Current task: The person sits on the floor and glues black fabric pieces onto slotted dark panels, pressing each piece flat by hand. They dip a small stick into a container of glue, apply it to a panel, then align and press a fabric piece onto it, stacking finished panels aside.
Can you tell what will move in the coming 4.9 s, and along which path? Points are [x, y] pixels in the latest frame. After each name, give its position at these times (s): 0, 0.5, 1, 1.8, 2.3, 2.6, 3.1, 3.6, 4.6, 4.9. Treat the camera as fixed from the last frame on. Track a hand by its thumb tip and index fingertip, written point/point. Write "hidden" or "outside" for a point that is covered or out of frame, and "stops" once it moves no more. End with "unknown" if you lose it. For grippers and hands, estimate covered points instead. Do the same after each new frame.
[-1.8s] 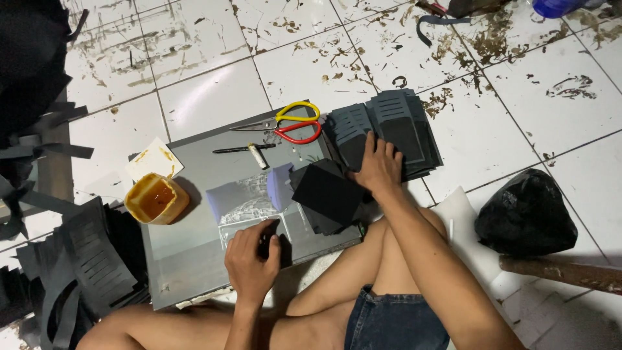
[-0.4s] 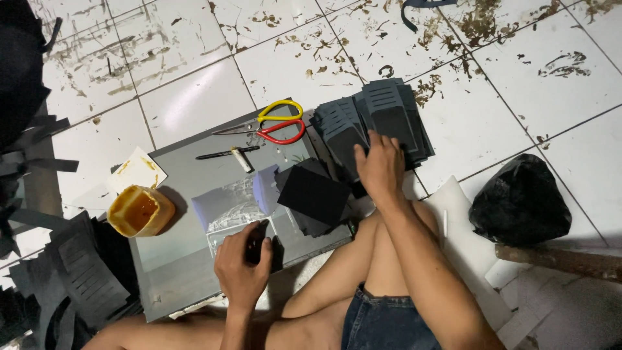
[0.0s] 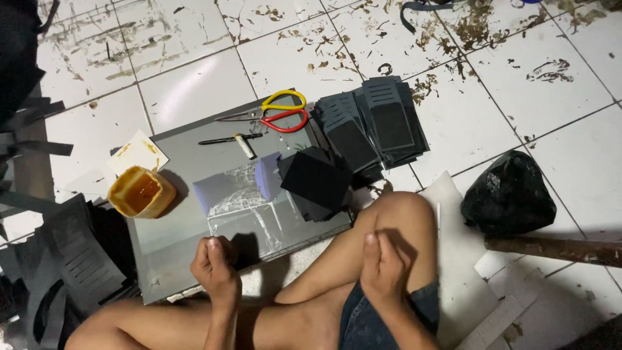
left hand: [214, 242]/[227, 254] [222, 272]/[234, 286] [228, 268]/[228, 256] [230, 266]/[226, 257] [217, 268]/[232, 273] [228, 266]/[240, 274] [244, 285]/[244, 303] [244, 292]/[239, 308] [252, 281]/[251, 296] [237, 271]/[241, 273]
right hand: [370, 235]/[366, 250] [269, 277]/[289, 295] [290, 261]/[241, 260] [278, 257]/[221, 260] [250, 291]/[230, 277] [258, 283]/[255, 263] [263, 265]/[260, 276] [263, 281]/[261, 282] [269, 281]/[269, 252] [295, 252]/[257, 248]

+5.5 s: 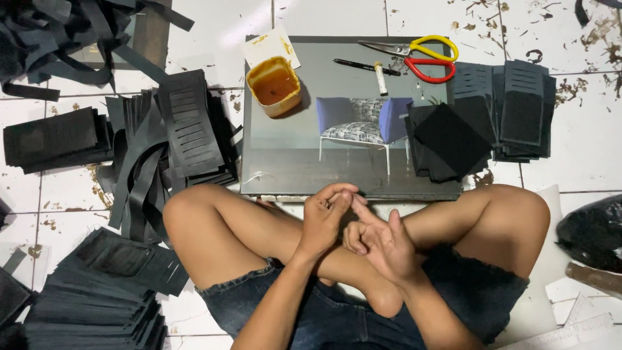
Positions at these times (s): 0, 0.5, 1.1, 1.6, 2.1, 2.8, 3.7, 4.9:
left hand: [353, 192]/[359, 187] [359, 200]/[355, 188] [336, 183]/[354, 191] [354, 196]/[357, 186] [369, 204]/[372, 194] [376, 255]/[404, 223] [354, 215]/[347, 230] [360, 207]/[356, 226]
right hand: [403, 209]/[345, 194] [408, 205]/[345, 192] [411, 207]/[342, 195] [415, 203]/[385, 215] [388, 211]/[380, 210] [410, 239]/[411, 175] [362, 221]/[350, 198] [371, 211]/[368, 213]

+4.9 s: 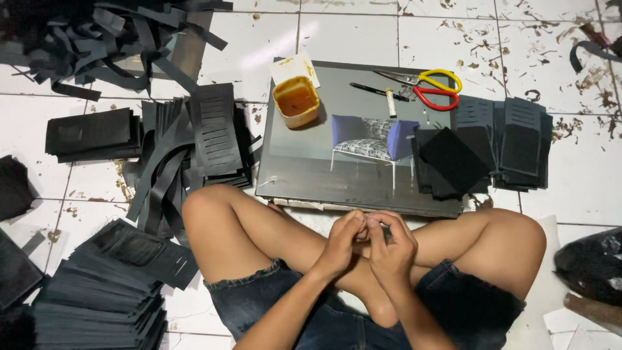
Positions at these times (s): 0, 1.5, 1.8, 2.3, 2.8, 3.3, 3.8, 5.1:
left hand: [361, 214]/[357, 232] [358, 214]/[356, 191] [334, 201]/[351, 221] [352, 208]/[360, 180] [364, 259]/[399, 223] [324, 235]/[377, 220] [322, 236]/[353, 195] [358, 247]/[362, 212]
right hand: [371, 218]/[368, 220] [396, 218]/[359, 204] [368, 237]/[338, 220] [411, 219]/[381, 208] [399, 221]/[391, 169] [385, 222]/[383, 165] [444, 208]/[390, 176] [373, 220]/[370, 217]

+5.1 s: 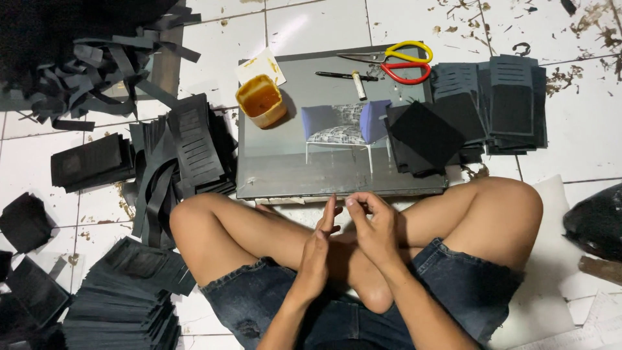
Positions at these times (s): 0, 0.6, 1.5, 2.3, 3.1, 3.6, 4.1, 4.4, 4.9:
left hand: [321, 233]/[333, 197] [300, 218]/[317, 204] [307, 215]/[317, 200] [312, 211]/[314, 196] [303, 197]/[303, 225] [325, 214]/[318, 230] [304, 178]/[308, 193] [316, 185]/[311, 201] [189, 155]/[176, 144]
right hand: [350, 204]/[348, 201] [341, 209]/[338, 207] [366, 206]/[345, 189] [351, 214]/[330, 195] [373, 208]/[369, 183] [379, 199]/[377, 181] [376, 191]/[366, 208] [345, 204]/[346, 219] [315, 226]/[312, 217]

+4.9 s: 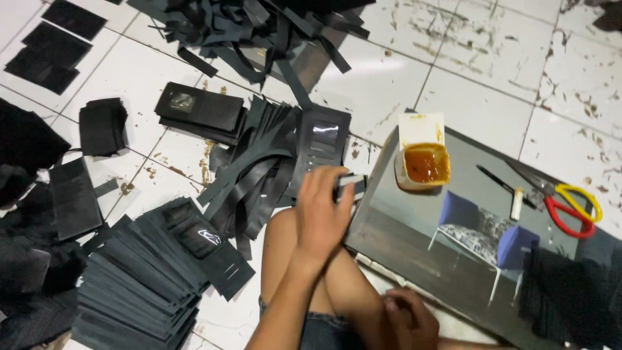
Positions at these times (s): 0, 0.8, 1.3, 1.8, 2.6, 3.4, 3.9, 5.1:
slotted dark panel with clear window: [319, 151] [336, 170] [422, 346] [514, 276] [476, 247] [458, 259] [459, 261] [460, 263]
small white glue stick: [517, 204] [517, 204] [517, 204] [517, 204] [517, 204] [535, 231] [531, 230] [502, 248]
black pen: [505, 187] [505, 187] [505, 187] [505, 187] [505, 187] [526, 213] [510, 221] [512, 212]
left hand: [349, 188]/[346, 171] [331, 187]/[328, 176] [419, 345]/[409, 333] [514, 265]/[548, 254] [453, 263]/[458, 244] [446, 264]/[457, 244] [448, 266]/[462, 244] [440, 225]/[430, 170]
right hand: [390, 310]/[389, 298] [401, 298]/[395, 287] outside/[437, 319] [496, 344]/[510, 327] [428, 304]/[458, 282] [530, 236]/[554, 227] [528, 238]/[525, 227] [500, 252]/[507, 247]

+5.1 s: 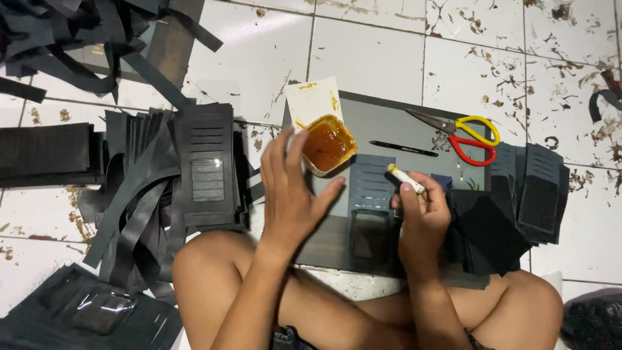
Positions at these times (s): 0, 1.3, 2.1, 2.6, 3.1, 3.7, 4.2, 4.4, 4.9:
small white glue stick: [406, 179] [328, 142] [333, 151] [328, 154] [399, 143] [429, 196] [411, 204] [408, 203] [380, 199]
plastic tub of amber glue: [327, 145] [313, 157] [320, 153] [322, 153] stops
left hand: [342, 179]/[307, 127] [316, 190]/[285, 124] [329, 189]/[292, 130] [327, 188]/[295, 136] [328, 190]/[299, 138] [331, 196]/[322, 197] [356, 229]/[359, 208] [353, 236]/[359, 210] [355, 234]/[359, 187]
right hand: [406, 184]/[412, 174] [322, 144]/[330, 135] [348, 140]/[350, 140] [346, 143]/[346, 150] [426, 136]/[418, 125] [449, 195]/[441, 189] [426, 204]/[430, 203] [423, 203]/[425, 203] [392, 199]/[395, 197]

